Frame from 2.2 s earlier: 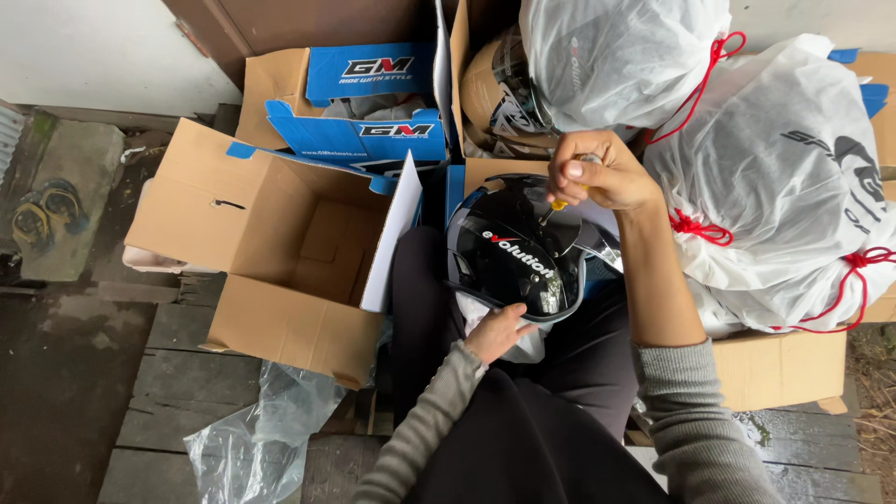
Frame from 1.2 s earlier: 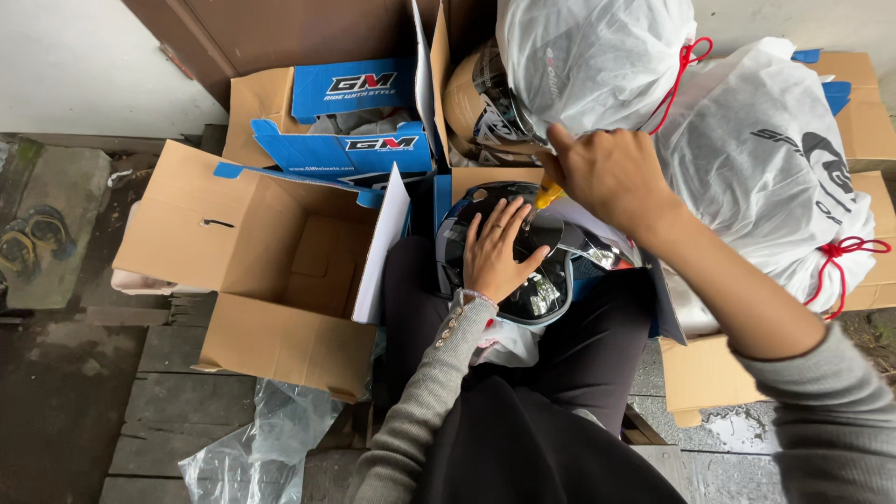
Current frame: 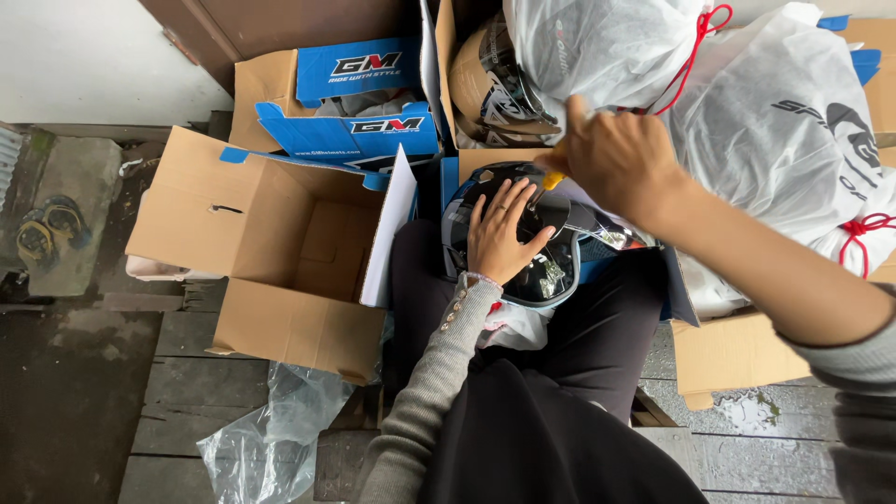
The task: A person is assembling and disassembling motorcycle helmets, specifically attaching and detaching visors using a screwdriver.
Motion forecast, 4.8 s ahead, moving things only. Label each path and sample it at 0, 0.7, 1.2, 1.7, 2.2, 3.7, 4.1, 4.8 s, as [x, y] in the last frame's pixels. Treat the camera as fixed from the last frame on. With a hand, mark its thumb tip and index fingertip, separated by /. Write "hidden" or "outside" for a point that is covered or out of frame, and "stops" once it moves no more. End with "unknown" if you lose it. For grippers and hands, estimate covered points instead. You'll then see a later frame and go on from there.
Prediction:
right hand: [542, 188]/[571, 148] [544, 153]/[584, 135] [523, 196]/[560, 152] [545, 197]/[541, 189] [543, 191]/[536, 185] [542, 181]/[550, 163] [536, 163]/[569, 142] [541, 199]/[539, 189]

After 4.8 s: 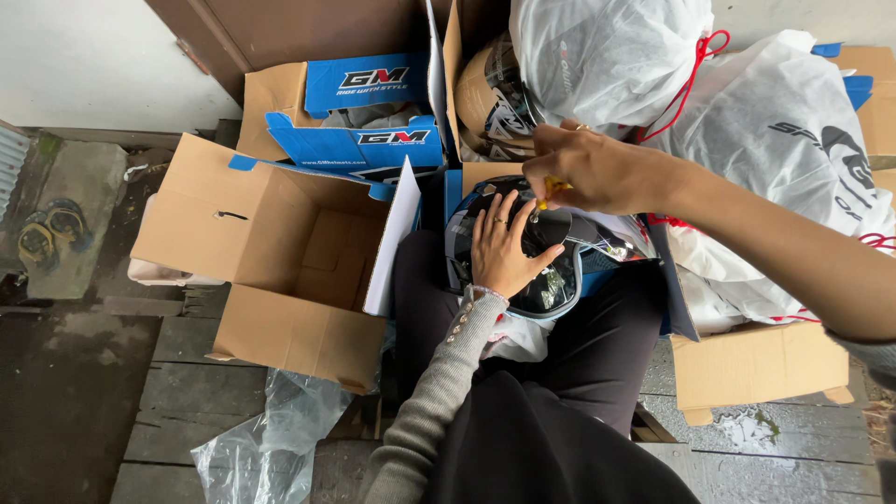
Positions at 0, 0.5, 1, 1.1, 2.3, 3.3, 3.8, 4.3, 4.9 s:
right hand: [546, 213]/[544, 204] [553, 207]/[547, 195] [551, 200]/[539, 194] [526, 191]/[556, 174] [541, 167]/[592, 156] [543, 175]/[592, 159] [553, 178]/[592, 160] [546, 183]/[586, 158] [566, 205]/[559, 185]

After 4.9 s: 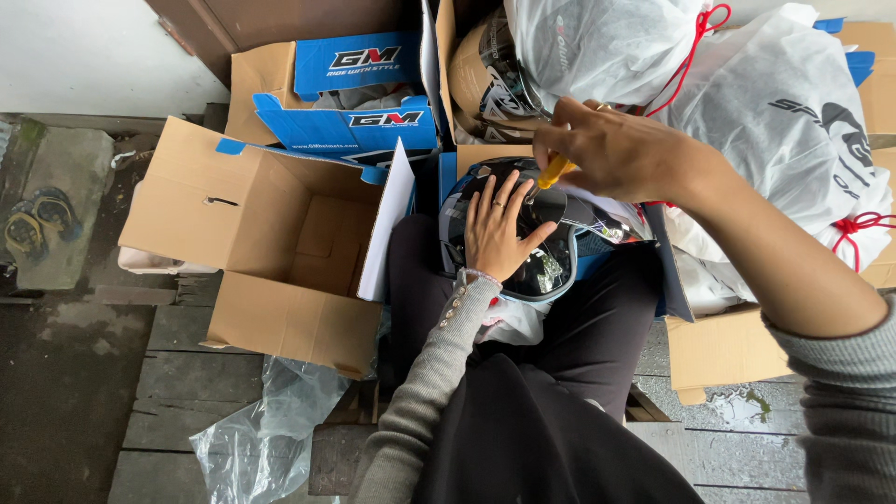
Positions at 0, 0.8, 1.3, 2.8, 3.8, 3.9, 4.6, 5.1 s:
yellow-handled screwdriver: [556, 169] [546, 175] [558, 174] [564, 153] [560, 157] [559, 154] [561, 142] [562, 152]
clear helmet visor: [602, 216] [599, 220] [585, 214] [574, 213] [574, 210] [571, 209] stops
left hand: [557, 237]/[532, 188] [554, 233]/[536, 192] [551, 199]/[546, 186] [555, 201]/[543, 194] [546, 206]/[543, 196] stops
right hand: [562, 185]/[554, 164] [553, 171]/[558, 144] [543, 146]/[544, 132] [541, 156]/[563, 118] [572, 183]/[553, 158] [573, 179]/[553, 140] [553, 151]/[601, 96] [546, 159]/[576, 114]

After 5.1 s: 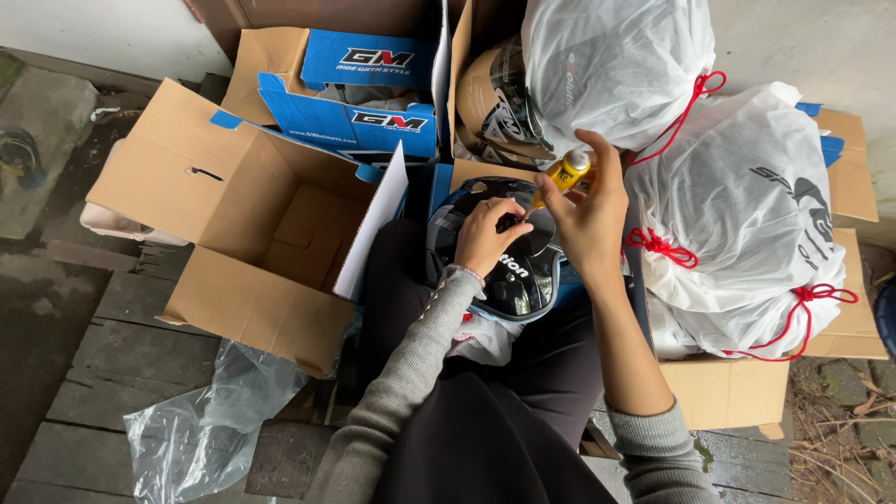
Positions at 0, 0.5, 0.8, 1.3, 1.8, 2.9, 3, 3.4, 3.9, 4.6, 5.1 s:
yellow-handled screwdriver: [561, 176] [599, 196] [553, 251] [552, 260] [565, 257] [591, 236] [590, 241] [590, 249] [567, 234] [547, 232] [535, 236]
clear helmet visor: [554, 234] [567, 232] [585, 225] [587, 230] [583, 224] [584, 259] [582, 262] [577, 267] [572, 263] [589, 242] [596, 245]
left hand: [538, 229]/[527, 218] [533, 225]/[529, 220] [535, 223]/[526, 218] [513, 229]/[512, 216] [550, 264]/[508, 205] [548, 257]/[505, 205] [548, 258]/[505, 207] [542, 263]/[508, 210] [538, 261]/[506, 205] [532, 267]/[503, 209] [531, 258]/[510, 197]
right hand: [545, 181]/[580, 143] [602, 216]/[628, 173] [522, 257]/[543, 230] [533, 266]/[537, 235] [559, 278]/[558, 232] [570, 249]/[566, 235] [569, 253]/[565, 239] [567, 259]/[561, 243] [550, 240]/[543, 221] [521, 249]/[528, 221] [515, 239]/[519, 225]

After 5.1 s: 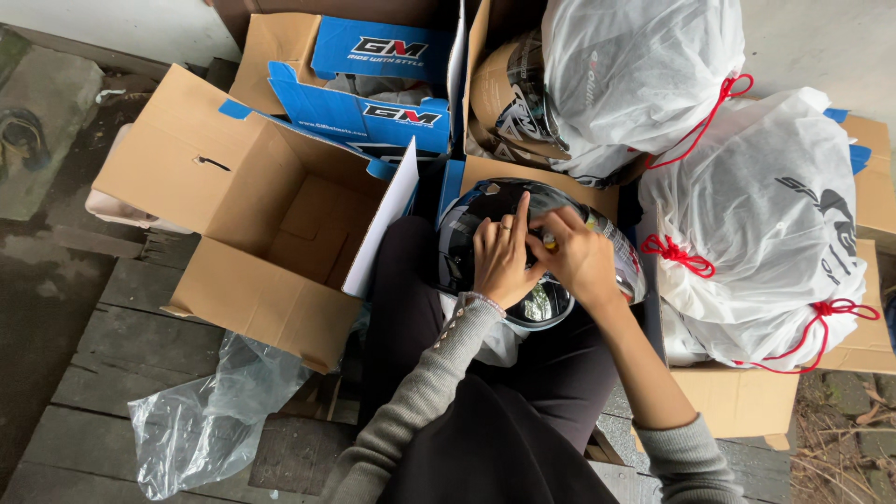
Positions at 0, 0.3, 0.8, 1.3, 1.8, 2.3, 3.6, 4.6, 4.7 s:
yellow-handled screwdriver: [550, 242] [545, 237] [568, 232] [620, 236] [615, 186] [603, 192] [560, 190] [569, 186] [567, 185]
clear helmet visor: [613, 255] [613, 255] [591, 256] [591, 256] [593, 258] [579, 257] [600, 261] stops
right hand: [530, 245]/[534, 230] [526, 238]/[537, 232] [553, 232]/[560, 228] [543, 245]/[560, 248] [613, 191]/[639, 167] [612, 185]/[634, 173] [543, 157]/[589, 156] [557, 171]/[599, 161] [560, 149]/[600, 160]

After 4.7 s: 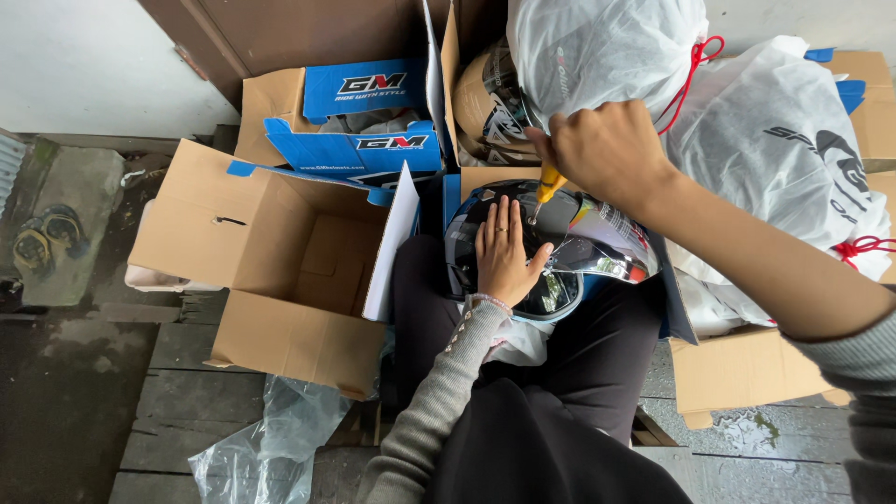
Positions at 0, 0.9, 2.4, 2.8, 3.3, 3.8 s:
right hand: [536, 147]/[576, 150] [555, 179]/[551, 164] [529, 151]/[593, 149] [538, 177]/[587, 152] [545, 192]/[573, 155] [558, 191]/[574, 165]

